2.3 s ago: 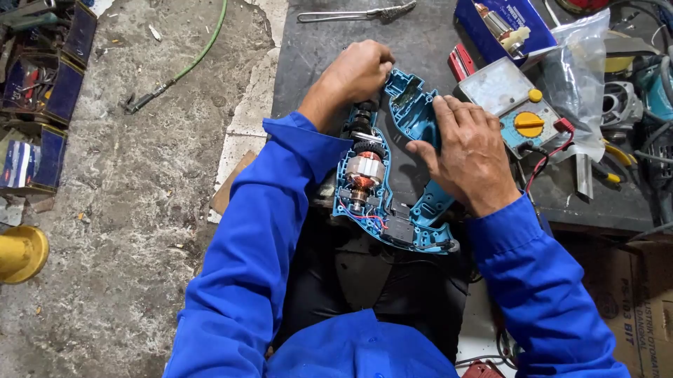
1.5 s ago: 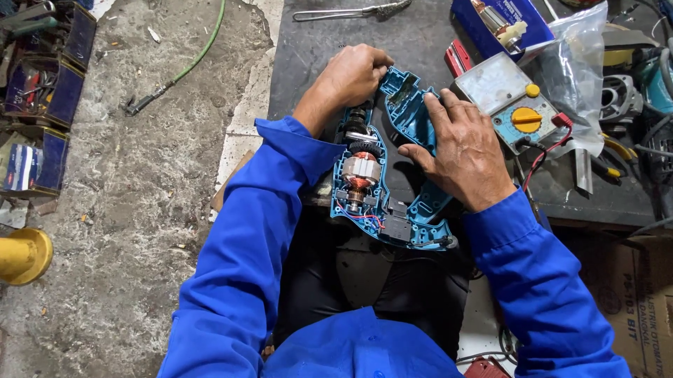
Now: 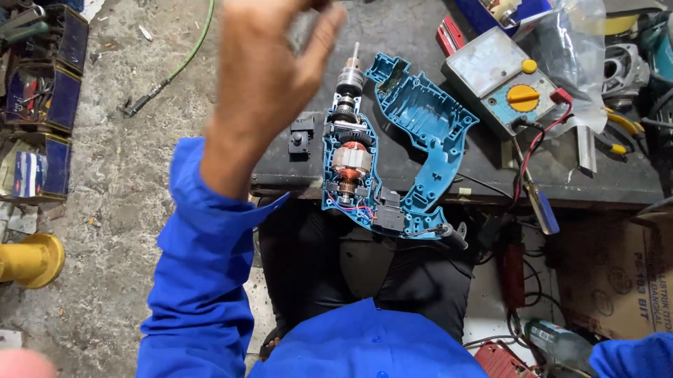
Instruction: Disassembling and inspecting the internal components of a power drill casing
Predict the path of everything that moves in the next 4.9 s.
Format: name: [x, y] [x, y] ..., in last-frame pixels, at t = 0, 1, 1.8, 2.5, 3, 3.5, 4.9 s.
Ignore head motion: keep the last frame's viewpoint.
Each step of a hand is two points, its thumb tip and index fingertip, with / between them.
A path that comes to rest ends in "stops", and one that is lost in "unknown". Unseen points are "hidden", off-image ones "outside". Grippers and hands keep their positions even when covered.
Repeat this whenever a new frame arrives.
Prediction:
left hand: [343, 7]/[333, 11] [376, 58]/[384, 47] [371, 60]/[385, 51] stops
right hand: [544, 131]/[568, 97] [400, 146]/[426, 86] [399, 143]/[425, 84] [399, 139]/[424, 84] stops

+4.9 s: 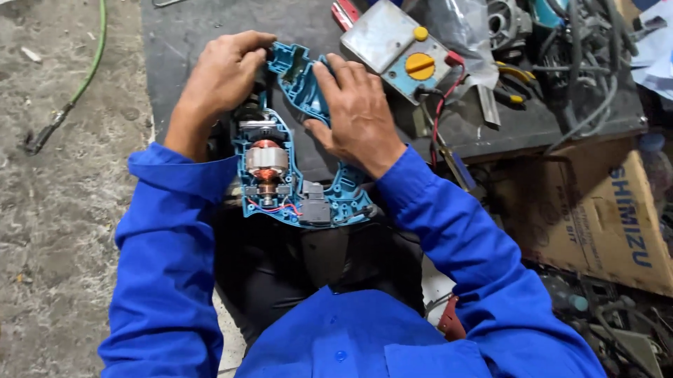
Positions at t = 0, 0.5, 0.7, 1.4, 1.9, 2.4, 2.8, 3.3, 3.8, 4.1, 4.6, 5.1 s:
left hand: [262, 53]/[276, 40] [262, 52]/[276, 42] [254, 49]/[268, 39] [260, 58]/[276, 47] [261, 51]/[277, 41] [259, 52]/[276, 42] [264, 54]/[276, 42] [266, 56]/[275, 39] [264, 56]/[273, 37] [267, 56]/[273, 37] [266, 56]/[273, 36] [252, 24]/[265, 17]
right hand: [307, 122]/[317, 64] [306, 122]/[321, 62] [300, 124]/[318, 61] [307, 129]/[318, 68] [307, 126]/[319, 68] [305, 126]/[317, 69] [305, 126]/[317, 70] [305, 126]/[315, 66] [305, 125]/[313, 67] [304, 125]/[314, 67] [303, 127]/[322, 58] [307, 114]/[326, 48]

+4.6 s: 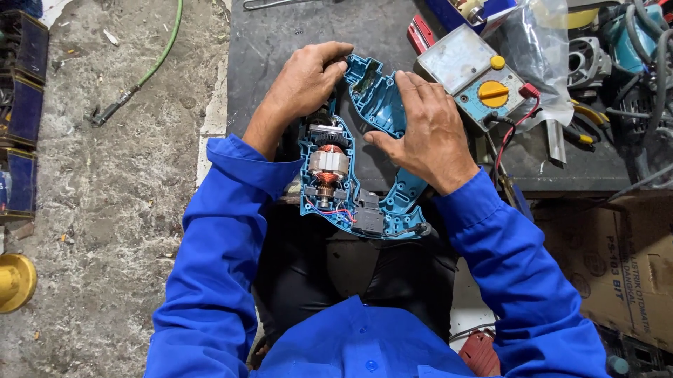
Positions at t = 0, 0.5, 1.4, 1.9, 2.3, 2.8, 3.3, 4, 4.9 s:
empty teal drill casing half: [393, 116] [401, 109] [402, 115] [404, 117] [405, 117] [406, 117] [398, 107] [397, 108] [413, 106]
left hand: [344, 64]/[352, 47] [344, 33]/[353, 28] [355, 40]/[359, 50] [350, 42]/[358, 42] [352, 61]/[363, 51] [352, 62]/[358, 42] [355, 43]/[359, 43] [343, 47]/[346, 47] [332, 34]/[334, 30]
right hand: [367, 135]/[399, 72] [376, 124]/[409, 63] [375, 133]/[395, 77] [379, 134]/[399, 79] [380, 133]/[400, 77] [381, 133]/[400, 78] [377, 131]/[389, 114] [378, 136]/[390, 105] [445, 122]/[423, 111]

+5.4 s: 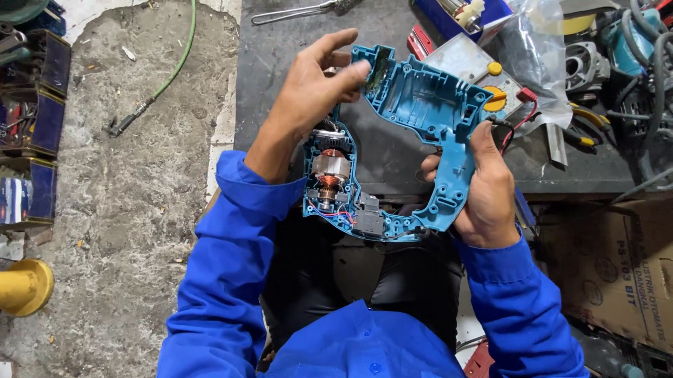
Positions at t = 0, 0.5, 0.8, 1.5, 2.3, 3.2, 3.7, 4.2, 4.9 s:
empty teal drill casing half: [439, 110] [436, 116] [428, 120] [414, 129] [425, 126] [417, 130] [417, 136] [411, 141] [411, 142]
left hand: [366, 66]/[357, 32] [375, 92]/[356, 39] [361, 91]/[359, 90] [353, 103]/[345, 82] [380, 126]/[373, 116] [325, 72]/[320, 61] [331, 63]/[338, 57] [389, 89]/[362, 51] [384, 90]/[363, 51]
right hand: [487, 123]/[443, 126] [490, 134]/[439, 145] [478, 143]/[426, 152] [463, 157]/[422, 154] [472, 157]/[423, 155] [471, 153]/[415, 165] [469, 156]/[419, 170] [462, 156]/[413, 170] [453, 177]/[415, 164]

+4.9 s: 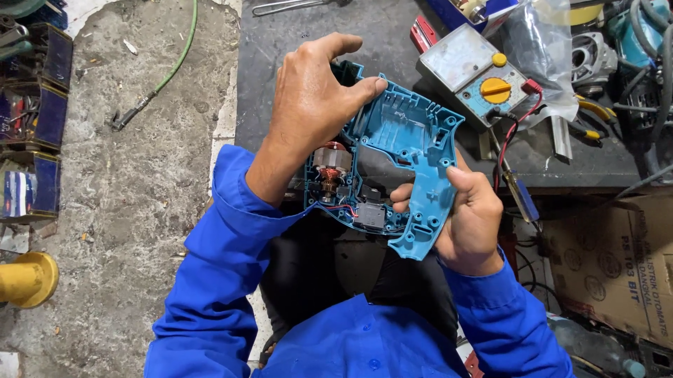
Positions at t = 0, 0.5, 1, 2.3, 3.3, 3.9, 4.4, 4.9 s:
empty teal drill casing half: [411, 135] [439, 121] [410, 131] [333, 154] [336, 162] [334, 164] stops
teal drill body with motor and chuck: [332, 164] [332, 164] [332, 164] [309, 197] [307, 178] [307, 183] stops
left hand: [383, 82]/[362, 42] [317, 79]/[307, 48] [292, 172]/[292, 151] [307, 174]/[308, 154] [297, 130]/[301, 120] [302, 141]/[304, 118] stops
right hand: [453, 170]/[415, 158] [497, 149]/[447, 138] [439, 159]/[438, 108] [332, 207]/[327, 167] [335, 205]/[330, 176] [339, 209]/[330, 179] [341, 213]/[329, 185] [343, 218]/[339, 178]

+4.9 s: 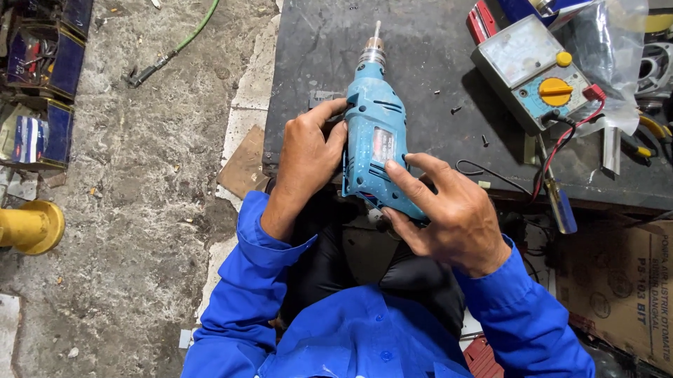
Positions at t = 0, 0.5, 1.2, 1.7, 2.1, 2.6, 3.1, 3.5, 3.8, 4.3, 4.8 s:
empty teal drill casing half: [381, 153] [376, 156] [381, 162] [381, 162] [382, 161] [386, 165] [387, 161] [392, 157] [399, 158] [393, 158] [392, 157]
teal drill body with motor and chuck: [346, 168] [343, 169] [347, 163] [347, 160] [349, 161] [354, 162] stops
left hand: [343, 122]/[351, 100] [336, 171]/[334, 126] [348, 173]/[342, 144] [354, 175]/[349, 149] [358, 176]/[350, 150] [366, 188]/[355, 161] [357, 174]/[351, 149] [369, 181]/[362, 159] [385, 186]/[373, 175] [350, 158]/[337, 129] [352, 154]/[347, 130]
right hand: [385, 206]/[391, 164] [383, 210]/[384, 169] [431, 245]/[443, 166] [423, 229]/[430, 181] [390, 233]/[408, 149] [430, 218]/[403, 155] [361, 221]/[397, 125] [372, 207]/[394, 121] [388, 207]/[397, 122] [383, 212]/[394, 124] [373, 202]/[390, 123]

